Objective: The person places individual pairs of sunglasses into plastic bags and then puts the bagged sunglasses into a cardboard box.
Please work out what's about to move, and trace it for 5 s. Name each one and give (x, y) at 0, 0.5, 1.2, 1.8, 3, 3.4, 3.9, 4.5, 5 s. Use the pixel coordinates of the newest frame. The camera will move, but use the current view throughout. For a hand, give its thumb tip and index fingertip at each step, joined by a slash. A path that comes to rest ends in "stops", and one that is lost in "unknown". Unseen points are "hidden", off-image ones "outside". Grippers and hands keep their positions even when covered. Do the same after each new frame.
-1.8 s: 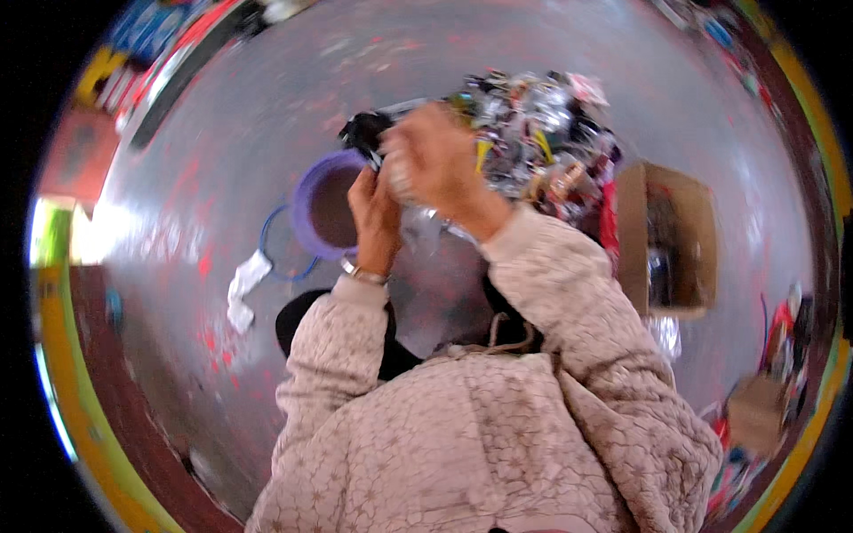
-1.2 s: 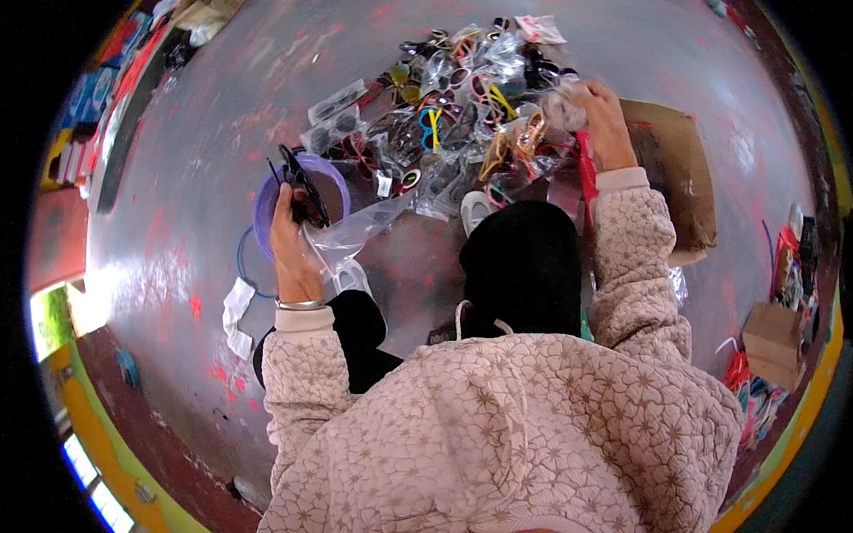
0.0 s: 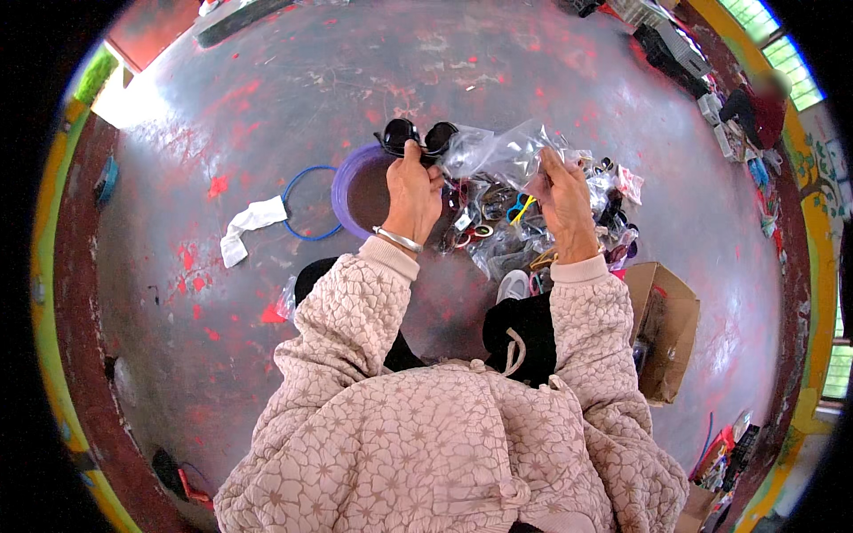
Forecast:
blue mirrored sunglasses: (418, 139) (458, 164) (479, 197) (471, 185) (450, 176) (457, 180) (493, 216) (483, 211) (477, 210)
clear plastic zip bag: (500, 153) (559, 164) (556, 182) (536, 189) (514, 172) (504, 163) (525, 157) (512, 148) (547, 144)
left hand: (410, 143)/(421, 150) (446, 157)/(451, 171) (488, 197)/(484, 212) (481, 175)/(511, 177) (470, 179)/(470, 175) (470, 173)/(482, 171) (503, 218)/(511, 231) (498, 203)/(501, 220) (489, 201)/(499, 218)
right hand: (548, 147)/(538, 157) (603, 157)/(595, 163) (563, 189)/(578, 161) (560, 159)/(562, 169) (585, 158)/(589, 157) (528, 184)/(530, 176) (544, 168)/(545, 164) (539, 171)/(535, 167) (523, 182)/(522, 177)

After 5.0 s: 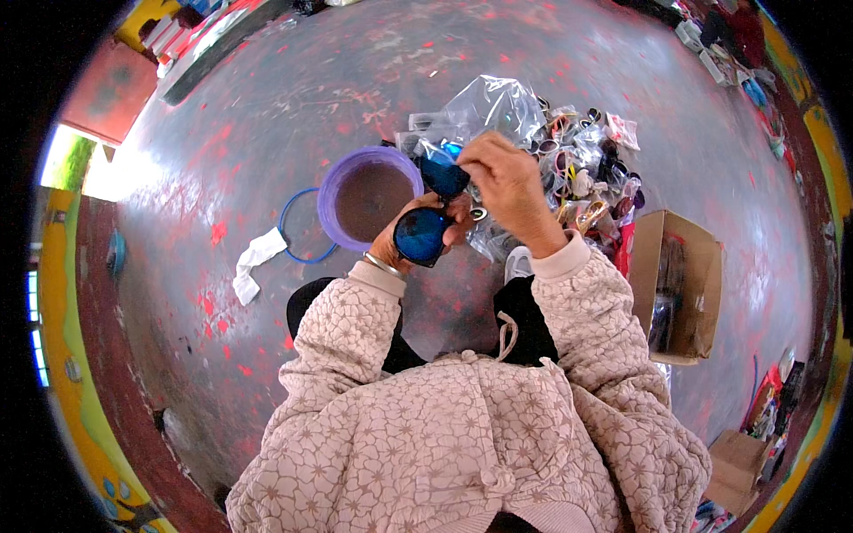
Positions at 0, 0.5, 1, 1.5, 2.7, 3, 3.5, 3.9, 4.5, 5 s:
blue mirrored sunglasses: (432, 207) (435, 187) (394, 164) (395, 172) (502, 85) (428, 137) (418, 155) (385, 160) (524, 152) (460, 205)
clear plastic zip bag: (486, 117) (465, 131) (372, 115) (363, 94) (492, 78) (436, 136) (424, 158) (391, 158) (522, 147) (454, 189)
left hand: (441, 195)/(458, 209) (438, 190)/(440, 168) (394, 153)/(415, 137) (433, 151)/(434, 133) (495, 190)/(497, 165) (473, 147)/(464, 109) (435, 153)/(438, 141) (409, 148)/(407, 138) (440, 163)/(401, 124) (429, 160)/(429, 169)
right hand: (472, 165)/(467, 160) (460, 192)/(457, 186) (433, 193)/(433, 214) (442, 200)/(429, 200) (550, 151)/(540, 155) (485, 168)/(482, 164) (493, 148)/(497, 143) (485, 148)/(484, 147) (530, 146)/(533, 141) (493, 147)/(487, 137)

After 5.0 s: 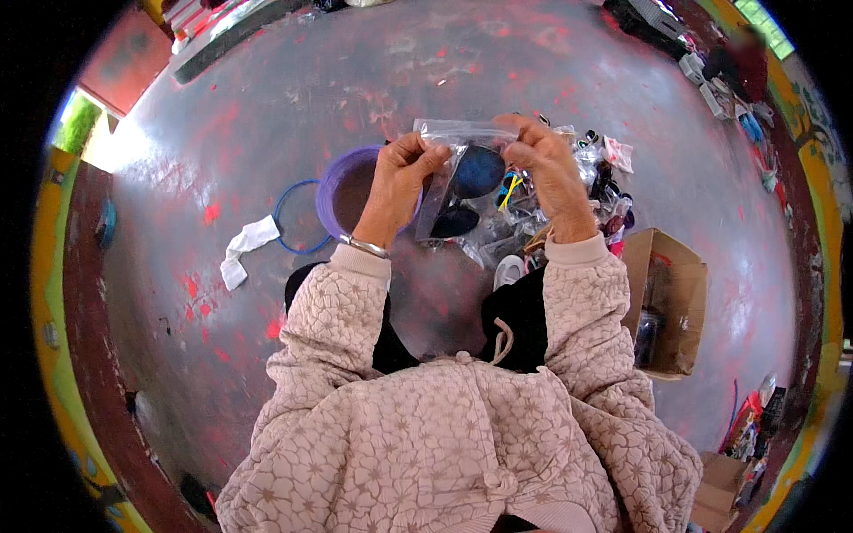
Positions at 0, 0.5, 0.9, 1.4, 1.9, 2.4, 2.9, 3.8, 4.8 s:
blue mirrored sunglasses: (467, 195) (465, 174) (459, 186) (465, 203) (467, 203) (451, 214) (450, 216) (451, 218) (442, 209)
clear plastic zip bag: (462, 179) (463, 164) (461, 174) (461, 192) (461, 190) (452, 199) (452, 200) (455, 204) (447, 193)
left hand: (442, 149)/(441, 158) (444, 148)/(445, 150) (434, 139)/(432, 153) (416, 132)/(420, 154) (461, 152)/(466, 146) (454, 156)/(459, 156) (457, 153)/(464, 162) (454, 158)/(456, 163) (439, 154)/(440, 164)
right hand: (504, 142)/(499, 133) (493, 152)/(493, 148) (484, 154)/(480, 149) (498, 149)/(490, 148) (494, 149)/(488, 149) (477, 161)/(473, 161) (477, 164)/(480, 164) (479, 168)/(484, 167) (484, 172)/(488, 171)

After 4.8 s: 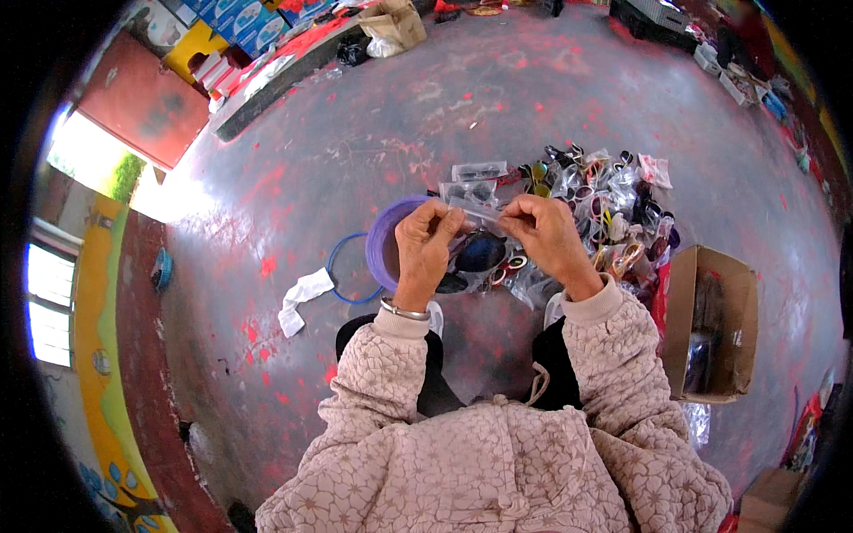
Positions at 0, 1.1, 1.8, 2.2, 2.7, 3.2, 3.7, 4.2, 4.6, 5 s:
blue mirrored sunglasses: (469, 264) (481, 269) (496, 261) (488, 260) (492, 281) (492, 282) (476, 259) (451, 259) (422, 209) (609, 204)
clear plastic zip bag: (472, 248) (478, 254) (493, 247) (494, 237) (498, 257) (499, 258) (476, 238) (454, 238) (417, 194) (607, 206)
left hand: (459, 211)/(462, 221) (456, 211)/(467, 221) (494, 253)/(496, 229) (497, 250)/(497, 239) (504, 276)/(506, 265) (504, 274)/(501, 266) (482, 245)/(483, 238) (465, 247)/(465, 233) (426, 194)/(441, 191) (488, 165)/(495, 161)
right hand: (505, 223)/(509, 221) (508, 215)/(522, 221) (524, 199)/(524, 209) (551, 173)/(554, 173) (511, 215)/(516, 211) (506, 205)/(509, 200) (513, 205)/(517, 213) (487, 203)/(499, 205) (479, 218)/(485, 218) (642, 232)/(638, 228)

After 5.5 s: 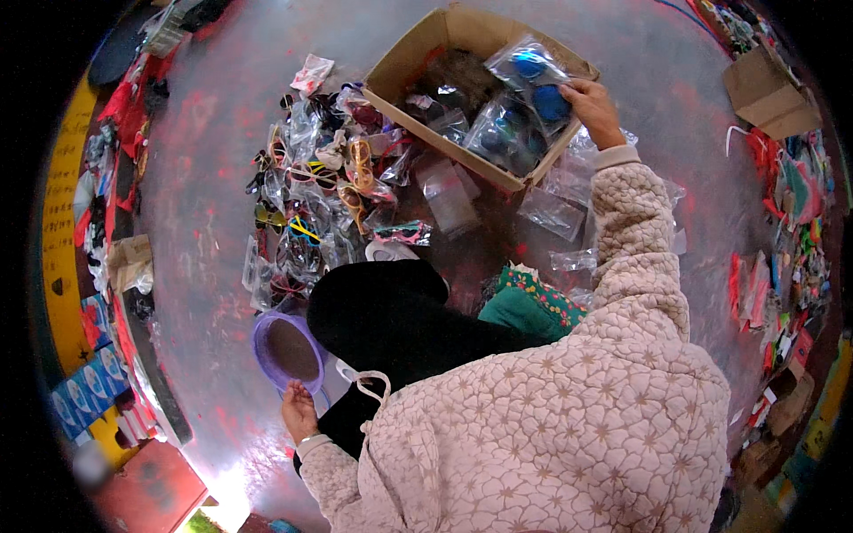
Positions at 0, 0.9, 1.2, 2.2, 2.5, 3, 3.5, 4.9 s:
blue mirrored sunglasses: (538, 83) (455, 118) (455, 127) (455, 127) (455, 127) hidden hidden hidden
clear plastic zip bag: (536, 80) (455, 118) (455, 127) (455, 127) (455, 127) hidden hidden hidden
clear plastic zip bag: (449, 199) (449, 199) (449, 199) (449, 199) (449, 199) (458, 189) (455, 187) (268, 267)
left hand: (289, 388)/(292, 384) (315, 378)/(317, 374) (309, 384)/(313, 377) (337, 403)/(337, 395) (346, 395)/(350, 394) (346, 396)/(348, 393) (356, 392)/(352, 387) (283, 367)/(298, 360)
right hand: (561, 87)/(562, 90) (469, 140)/(458, 136) (485, 116)/(476, 108) (515, 242)/(521, 241) (452, 235)/(457, 230) (486, 213)/(488, 206) (478, 209)/(477, 205) (280, 230)/(285, 236)

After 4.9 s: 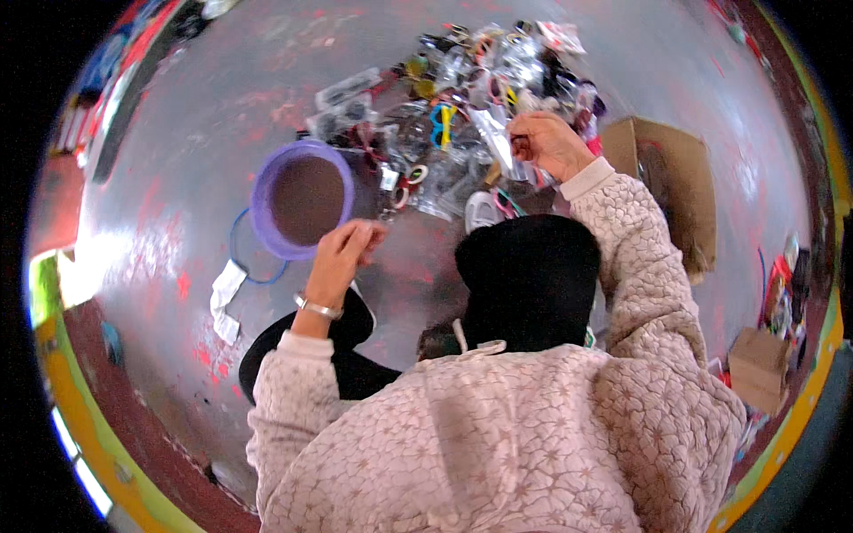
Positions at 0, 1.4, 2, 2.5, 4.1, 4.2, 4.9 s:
clear plastic zip bag: (493, 137) (364, 209) (348, 205) (346, 220) (340, 259) (335, 253) (344, 246)
left hand: (365, 226)/(378, 233) (282, 210)/(309, 169) (338, 205)/(350, 184) (314, 208)/(328, 190) (302, 214)/(298, 219) (299, 214)/(295, 220) (319, 216)/(320, 212)
right hand: (510, 122)/(509, 130) (265, 246)/(266, 183) (321, 106)/(308, 104) (312, 199)/(330, 186) (325, 221)/(339, 220) (331, 213)/(345, 211) (322, 220)/(323, 215)

